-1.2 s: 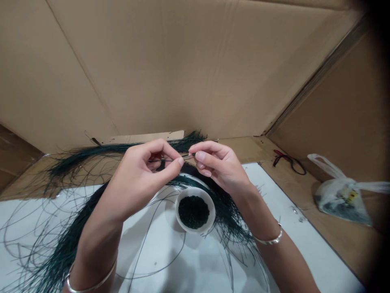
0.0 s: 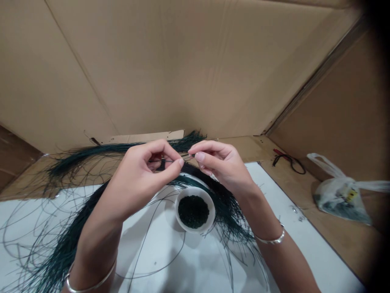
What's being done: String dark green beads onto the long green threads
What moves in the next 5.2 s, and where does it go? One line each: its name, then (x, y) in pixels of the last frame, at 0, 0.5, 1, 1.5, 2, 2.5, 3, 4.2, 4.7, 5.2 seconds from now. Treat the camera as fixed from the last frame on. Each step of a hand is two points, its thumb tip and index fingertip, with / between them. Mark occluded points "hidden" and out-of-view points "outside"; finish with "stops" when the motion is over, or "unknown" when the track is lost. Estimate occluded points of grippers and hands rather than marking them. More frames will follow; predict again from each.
long green thread: (183, 159) (184, 158) (184, 158) (184, 159) (185, 160) (184, 159) (184, 160) (178, 160) (175, 158) (175, 157)
left hand: (186, 161)/(181, 167) (187, 161)/(180, 166) (187, 162)/(181, 167) (184, 163)/(181, 167) (184, 164)/(183, 167) (184, 165)/(183, 166) (184, 164)/(183, 164) (190, 162)/(186, 163) (190, 154)/(187, 161) (190, 154)/(186, 157)

